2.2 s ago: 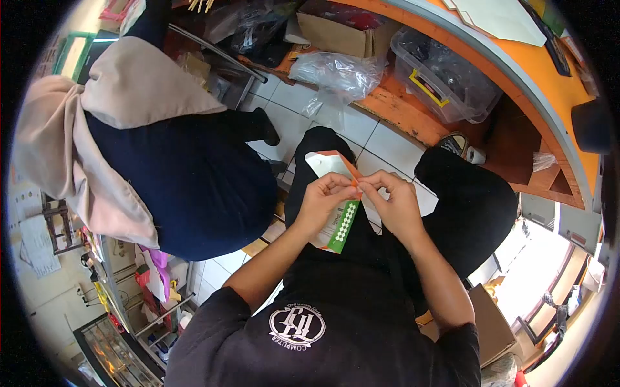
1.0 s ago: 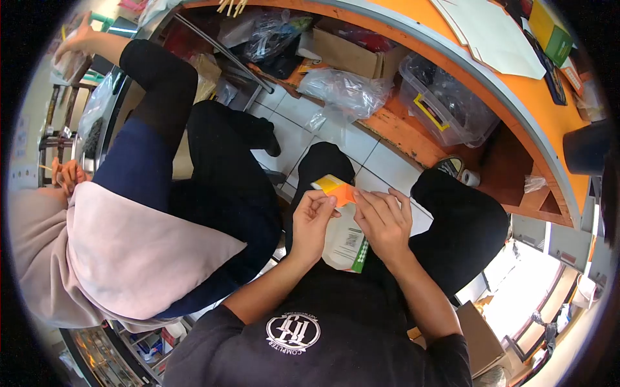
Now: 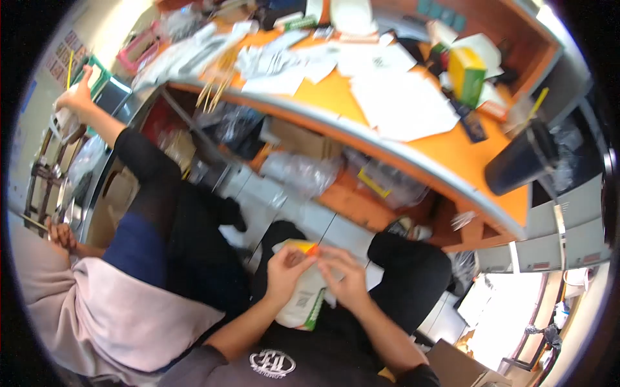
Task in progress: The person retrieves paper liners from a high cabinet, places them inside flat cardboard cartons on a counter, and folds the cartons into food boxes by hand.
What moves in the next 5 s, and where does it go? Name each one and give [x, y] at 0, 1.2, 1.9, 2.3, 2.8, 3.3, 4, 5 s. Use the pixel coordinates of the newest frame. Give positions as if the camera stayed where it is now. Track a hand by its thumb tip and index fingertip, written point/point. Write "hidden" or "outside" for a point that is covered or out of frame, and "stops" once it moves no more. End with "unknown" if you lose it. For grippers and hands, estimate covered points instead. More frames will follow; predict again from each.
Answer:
yellow, orange and green food carton: [304, 285] [295, 288] [290, 243] [278, 236] [287, 256] [290, 255] [283, 231] [335, 178]
left hand: [314, 261]/[308, 255] [297, 249]/[289, 232] [304, 251]/[303, 237] [302, 250]/[301, 238] [301, 260]/[302, 246] [305, 260]/[303, 247] [301, 264]/[306, 256] [305, 69]/[305, 63]
right hand: [323, 265]/[319, 258] [317, 258]/[318, 257] [313, 248]/[314, 243] [308, 249]/[308, 240] [318, 253]/[317, 247] [316, 256]/[318, 251] [318, 287]/[343, 234] [339, 227]/[377, 193]

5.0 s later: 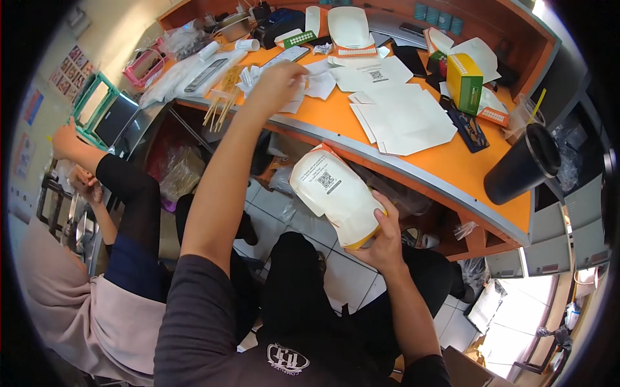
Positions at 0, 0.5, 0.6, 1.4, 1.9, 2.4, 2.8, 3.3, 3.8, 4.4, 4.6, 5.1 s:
yellow, orange and green food carton: [337, 195] [333, 196] [334, 196] [332, 205] [334, 222] [331, 222] [343, 212] [334, 218] [327, 215] [358, 208] [373, 222] [569, 82]
white paper liner: hidden [281, 95] [284, 83] [337, 224] [352, 255] [353, 258] [352, 250] [347, 234] [340, 223] [329, 208] [240, 106] hidden
left hand: [305, 88]/[305, 82] [282, 93]/[279, 91] [279, 90]/[276, 89] [324, 248]/[338, 237] [332, 257]/[340, 250] [336, 259]/[347, 251] [333, 253]/[352, 243] [339, 240]/[347, 232] [349, 240]/[347, 232] [322, 220]/[328, 216] [236, 116]/[239, 115] [364, 91]/[377, 65]
right hand: [343, 240]/[375, 209] [341, 240]/[372, 206] [338, 241]/[375, 207] [335, 247]/[368, 241] [350, 259]/[372, 263] [348, 261]/[369, 262] [350, 252]/[378, 261] [345, 258]/[362, 266] [341, 261]/[354, 265] [352, 250]/[380, 236] [366, 263]/[411, 251] [526, 161]/[586, 148]

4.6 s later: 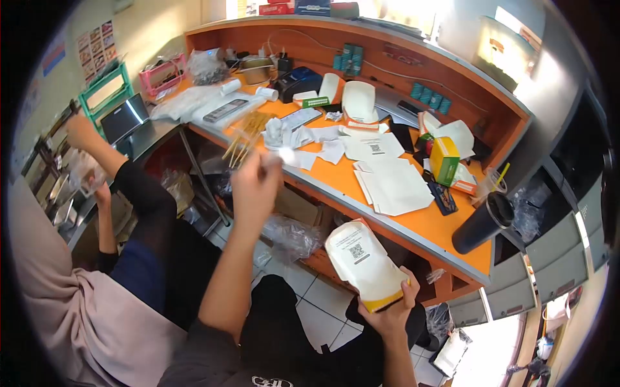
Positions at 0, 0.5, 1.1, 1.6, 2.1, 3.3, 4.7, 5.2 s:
yellow, orange and green food carton: [366, 265] [528, 159] [433, 118] stops
yellow, orange and green food carton: [395, 186] [395, 186] [395, 186] [405, 190] [413, 191] [275, 288] [321, 268] [290, 286]
left hand: [281, 163]/[281, 163] [371, 163]/[384, 144] [406, 253]/[416, 236] [402, 215]/[398, 196] [394, 196]/[390, 194] [297, 309]/[298, 304] [331, 315]/[332, 302] [302, 291]/[300, 290]
right hand: [360, 296]/[403, 280] [483, 217]/[523, 203] [456, 267]/[472, 252] [379, 300]/[384, 299] [383, 304]/[386, 296] [306, 309]/[305, 299] [328, 295]/[330, 286] [314, 310]/[311, 292]

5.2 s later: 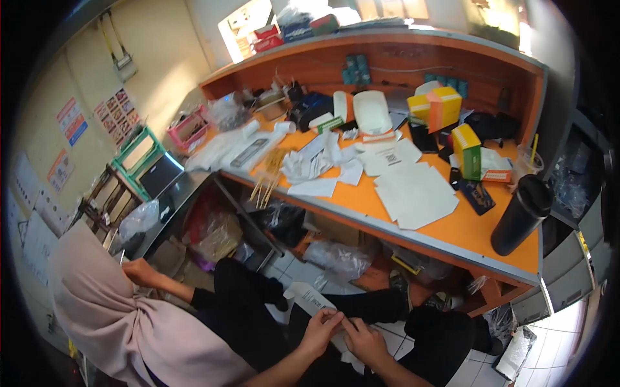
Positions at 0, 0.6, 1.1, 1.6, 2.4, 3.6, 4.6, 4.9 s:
yellow, orange and green food carton: [322, 312] [340, 323] [337, 314] [353, 313] [339, 325] [353, 305] [363, 279] [341, 301]
left hand: [339, 315]/[338, 314] [363, 325]/[362, 316] [360, 316]/[361, 304] [361, 313]/[367, 309] [326, 293]/[329, 293] [360, 290]/[360, 281] [363, 306]/[365, 301] [340, 340]/[345, 336]
right hand: [350, 333]/[346, 316] [373, 313]/[369, 314] [372, 310]/[366, 311] [367, 314]/[380, 298] [355, 319]/[340, 307] [374, 289]/[373, 286] [366, 301]/[384, 273] [368, 304]/[361, 308]

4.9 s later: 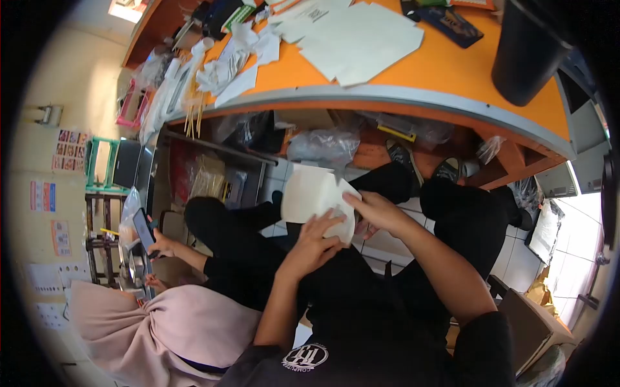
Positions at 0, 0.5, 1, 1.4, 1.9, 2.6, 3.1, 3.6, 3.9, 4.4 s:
yellow, orange and green food carton: [320, 201] [319, 238] [320, 234] [318, 235] [295, 223] [316, 227] [289, 258] [295, 254] [299, 251] [302, 238]
left hand: [336, 249]/[338, 243] [340, 237]/[346, 239] [336, 232]/[344, 233] [333, 236]/[337, 230] [345, 221]/[345, 212] [347, 214]/[355, 207] [320, 263]/[329, 268] unknown
right hand: [352, 196]/[349, 202] [339, 234]/[329, 222] [339, 236]/[335, 226] [337, 231]/[335, 224] [349, 210]/[349, 202] [354, 211]/[351, 194] [322, 262]/[322, 253] unknown

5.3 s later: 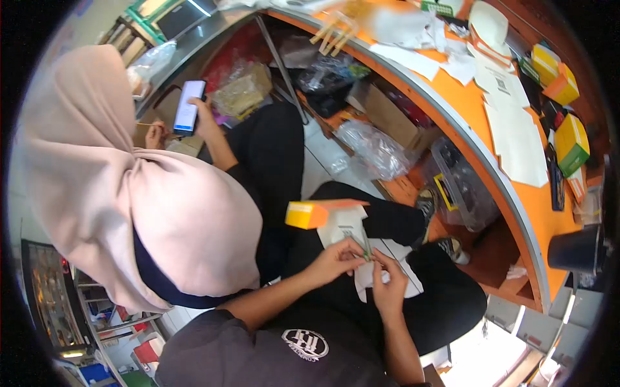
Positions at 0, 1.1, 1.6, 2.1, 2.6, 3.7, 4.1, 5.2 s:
yellow, orange and green food carton: [341, 230] [372, 247] [382, 244] [348, 242] [337, 268] [394, 260] [381, 244] [351, 244]
left hand: [362, 262]/[362, 258] [363, 286]/[363, 280] [354, 279]/[358, 273] [365, 275]/[359, 265] [356, 270]/[359, 268] [397, 255]/[401, 248] [381, 255]/[385, 250] [356, 246]/[362, 245]
right hand: [374, 265]/[380, 248] [396, 243]/[396, 229] [414, 249]/[415, 242] [387, 256]/[386, 256] [365, 277]/[366, 262] [419, 267]/[428, 259] [400, 267]/[409, 260] [364, 267]/[377, 246]

